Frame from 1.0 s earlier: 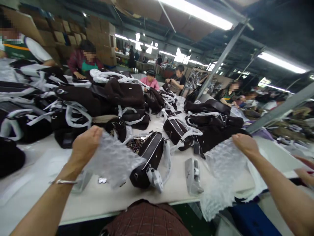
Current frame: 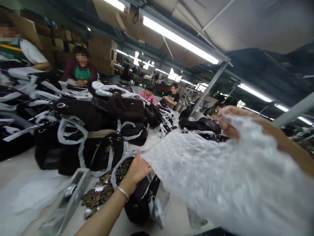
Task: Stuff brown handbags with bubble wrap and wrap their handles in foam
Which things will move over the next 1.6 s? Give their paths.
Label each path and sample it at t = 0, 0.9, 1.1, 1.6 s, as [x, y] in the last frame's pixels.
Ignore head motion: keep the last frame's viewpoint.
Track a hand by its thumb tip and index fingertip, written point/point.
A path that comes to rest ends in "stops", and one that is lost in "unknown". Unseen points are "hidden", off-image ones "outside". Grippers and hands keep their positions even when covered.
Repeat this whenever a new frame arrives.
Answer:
large bubble wrap sheet: [221, 177] [156, 198] [152, 200] [165, 187]
left hand: [145, 150]/[152, 151] [145, 175]/[151, 175] [138, 174]/[142, 172] [145, 166]/[149, 159]
right hand: [219, 113]/[214, 117] [170, 152]/[173, 154] [165, 162]/[166, 165] [183, 149]/[184, 153]

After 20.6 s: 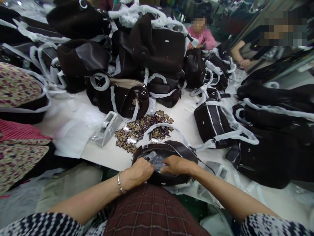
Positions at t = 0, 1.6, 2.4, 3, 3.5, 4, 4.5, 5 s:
large bubble wrap sheet: [157, 161] [164, 169] [183, 176] [169, 180] [162, 175] [161, 171] [174, 169] [174, 169]
left hand: [151, 170]/[150, 172] [156, 184]/[154, 181] [161, 166]/[165, 164] [158, 179]/[159, 177] [157, 172]/[157, 170] unknown
right hand: [163, 172]/[165, 172] [169, 168]/[166, 156] [182, 187]/[180, 191] [162, 158]/[156, 155] [157, 156]/[159, 155] [161, 160]/[160, 151] [176, 172]/[177, 172] [199, 165]/[200, 163]

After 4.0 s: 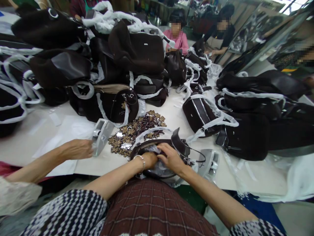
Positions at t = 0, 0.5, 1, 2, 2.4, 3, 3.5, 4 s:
large bubble wrap sheet: [158, 165] [169, 161] [169, 161] [169, 161] [169, 161] [169, 161] hidden hidden
brown zippered handbag with wrapped handles: [158, 161] [158, 159] [159, 160] [162, 157] [158, 156] [156, 156] [161, 156] [162, 150]
right hand: [158, 156]/[156, 148] [174, 165]/[174, 165] [193, 154]/[194, 152] [181, 163]/[179, 148] [179, 166]/[178, 150] [185, 157]/[182, 154] [196, 151]/[195, 150] [194, 136]/[193, 130]

